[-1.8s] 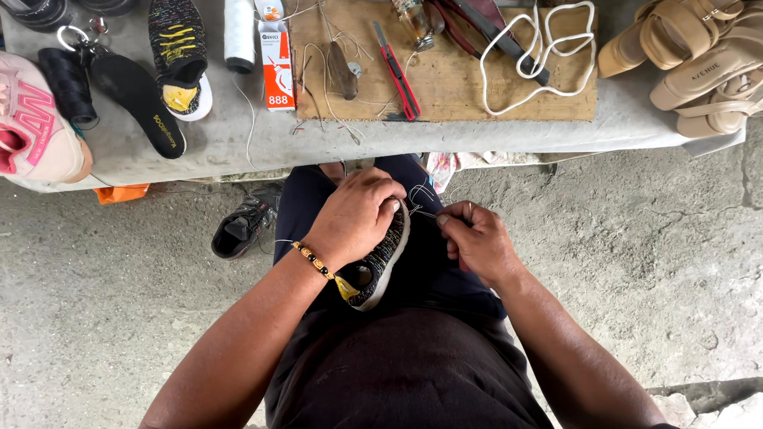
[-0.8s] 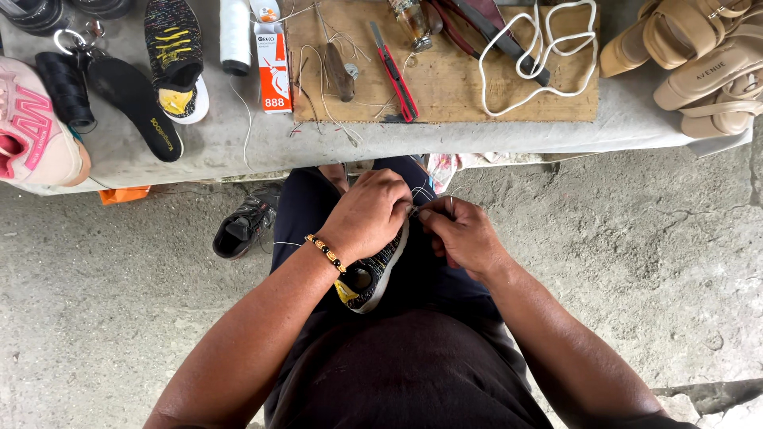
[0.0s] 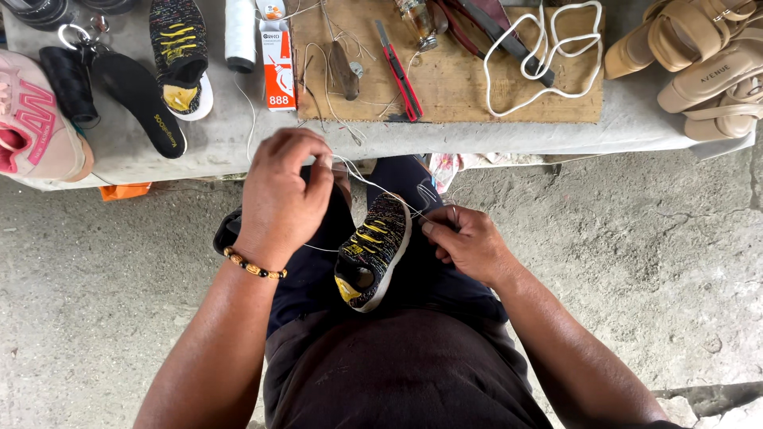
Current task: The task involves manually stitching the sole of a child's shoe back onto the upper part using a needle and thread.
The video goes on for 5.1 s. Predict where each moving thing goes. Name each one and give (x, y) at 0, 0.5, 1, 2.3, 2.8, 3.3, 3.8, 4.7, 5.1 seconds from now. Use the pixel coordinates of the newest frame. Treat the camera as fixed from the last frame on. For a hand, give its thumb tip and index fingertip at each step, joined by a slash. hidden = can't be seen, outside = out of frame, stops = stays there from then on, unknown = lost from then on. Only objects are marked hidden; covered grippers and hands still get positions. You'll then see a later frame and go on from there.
stitching awl with dark red handle: (439, 231) (433, 227) (426, 230) (421, 228) (451, 243) (473, 245) (442, 249) (419, 224) (435, 216)
white stitching thread: (372, 185) (410, 211) (328, 265) (411, 217) (421, 218) (425, 221) (415, 217) (347, 268) (316, 217)
left hand: (320, 157)/(326, 159) (337, 258)/(340, 236) (308, 277)/(292, 302) (347, 284)/(345, 269) (352, 281)/(350, 269) (353, 282)/(350, 271) (354, 281)/(350, 271) (336, 281)/(314, 302) (344, 266)/(339, 213)
right hand: (426, 228)/(426, 225) (408, 230)/(416, 223) (399, 233)/(417, 229) (395, 231)/(420, 225) (439, 242)/(433, 214) (454, 232)/(462, 194) (424, 208)/(396, 214) (395, 226)/(426, 229) (410, 215)/(415, 209)

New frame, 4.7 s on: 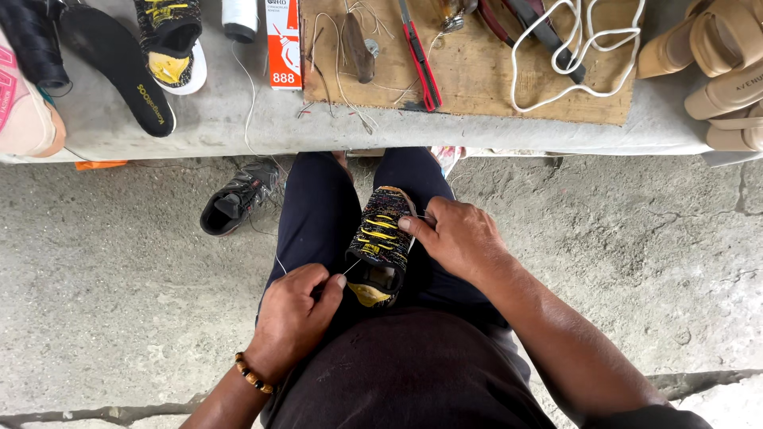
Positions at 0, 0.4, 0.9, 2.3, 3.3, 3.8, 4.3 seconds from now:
black knit child's sneaker with yellow laces: (380, 245) (379, 247) (401, 268) stops
stitching awl with dark red handle: (428, 222) (448, 215) (472, 222) (471, 271) (439, 261) (460, 258) (455, 255)
white stitching thread: (352, 267) (322, 212) stops
left hand: (340, 279)/(316, 302) (350, 266)/(347, 209) (382, 241)/(423, 229) (407, 258)/(416, 230) (411, 253)/(423, 238) stops
right hand: (403, 222)/(434, 227) (422, 214)/(427, 207) (449, 216)/(444, 193) (457, 268)/(436, 244) (439, 263)/(443, 259) (463, 265)/(439, 247) (450, 258)/(444, 250)

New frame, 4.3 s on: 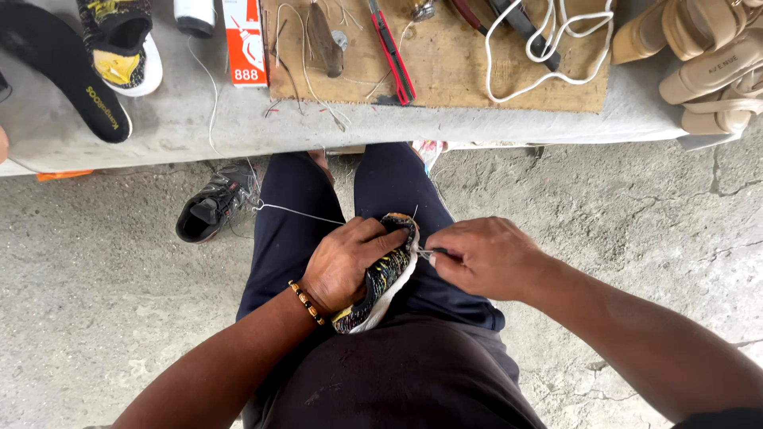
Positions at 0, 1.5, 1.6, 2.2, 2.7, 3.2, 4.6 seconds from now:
black knit child's sneaker with yellow laces: (381, 274) (379, 268) (380, 269) (391, 260) (384, 259) (393, 259) (386, 253)
stitching awl with dark red handle: (439, 253) (450, 249) (451, 250) (456, 236) (439, 245) (448, 255) (443, 239)
white stitching thread: (302, 213) (324, 276) (308, 271) (316, 263) (253, 305) (270, 292) (310, 282)
left hand: (395, 255)/(408, 235) (301, 295)/(306, 282) (269, 284)/(276, 276) (281, 270)/(281, 261) (343, 295)/(352, 284) (375, 297)/(374, 295) (263, 308)/(264, 297)
right hand: (433, 256)/(427, 248) (435, 261)/(435, 227) (435, 261)/(436, 229) (443, 243)/(445, 225) (432, 255)/(435, 238) (436, 264)/(441, 256) (435, 244)/(443, 240)

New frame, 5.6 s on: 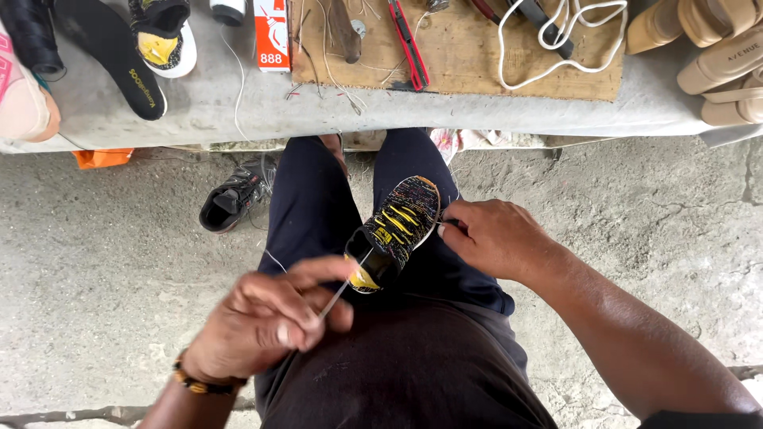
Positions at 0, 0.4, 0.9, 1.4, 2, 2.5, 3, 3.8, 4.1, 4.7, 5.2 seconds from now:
stitching awl with dark red handle: (452, 223) (449, 232) (450, 232) (444, 222) (450, 217) (448, 215) (452, 215) (466, 223) (469, 218) stops
white stitching thread: (342, 288) (280, 263) (286, 259) (284, 249) (293, 245) (296, 239) (313, 233) (438, 207) stops
left hand: (292, 341)/(305, 321) (375, 271)/(383, 284) (396, 275)/(395, 274) (361, 252)/(374, 256) (365, 249)/(380, 243) (356, 254)/(385, 237) (280, 242)/(277, 209) (378, 270)/(364, 212) stops
right hand: (445, 228)/(449, 224) (437, 239)/(444, 237) (437, 240)/(463, 240) (437, 223)/(443, 227) (417, 226)/(432, 219) (411, 224)/(441, 208) (428, 221)/(437, 205) (454, 225)/(449, 210) (461, 218)/(454, 205) (455, 215)/(450, 200) (462, 218)/(455, 203)

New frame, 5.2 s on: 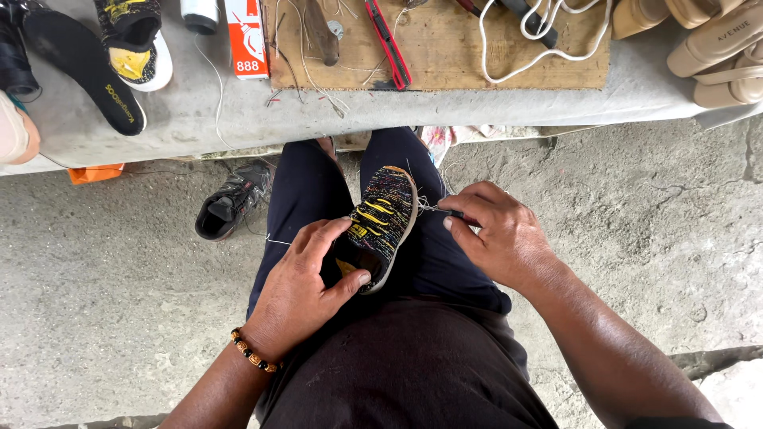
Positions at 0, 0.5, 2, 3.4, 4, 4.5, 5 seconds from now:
stitching awl with dark red handle: (458, 216) (456, 214) (533, 233) (452, 219) (512, 154) (463, 221) (469, 213)
right hand: (449, 219)/(442, 204) (446, 218)/(440, 203) (541, 213)/(520, 198) (443, 224)/(435, 208) (499, 151)/(503, 138) (453, 226)/(445, 214) (459, 214)/(449, 197)

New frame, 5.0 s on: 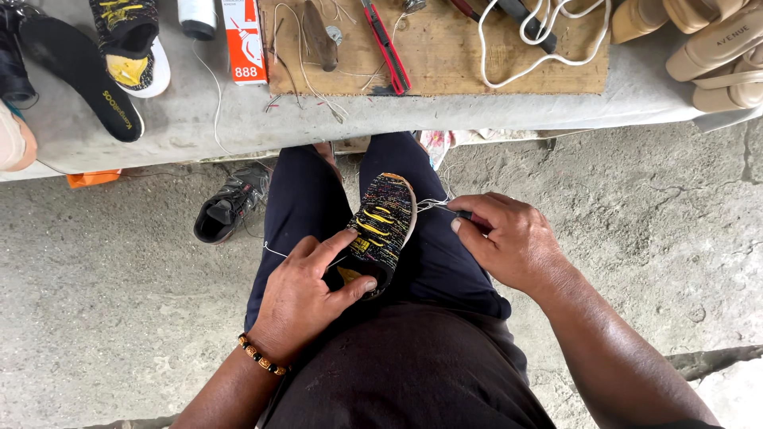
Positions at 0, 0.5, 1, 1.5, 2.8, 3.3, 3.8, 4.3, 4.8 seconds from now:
black knit child's sneaker with yellow laces: (378, 234) (378, 234) (377, 234) (378, 234) (374, 235) (371, 238) (371, 237) (384, 251) (385, 253)
stitching awl with dark red handle: (470, 218) (462, 228) (455, 219) (507, 246) (461, 218) (425, 218) (503, 198) (430, 187) hidden
white stitching thread: (432, 204) (433, 204) (427, 207) (434, 211) (434, 210) (320, 257) (433, 214) (296, 244) (296, 244)
left hand: (369, 280)/(354, 231) (370, 281)/(355, 231) (370, 283)/(355, 229) (374, 282)/(358, 229) (359, 287)/(344, 256) (298, 269)/(263, 303) (383, 298)/(362, 269) (376, 295)/(361, 286) (377, 286)/(359, 273)
right hand: (459, 219)/(449, 203) (449, 232)/(439, 218) (444, 220)/(436, 207) (515, 227)/(486, 217) (429, 218)/(432, 197) (397, 223)/(432, 220) (471, 189)/(474, 190) (396, 181)/(389, 159) (394, 199)/(389, 203)

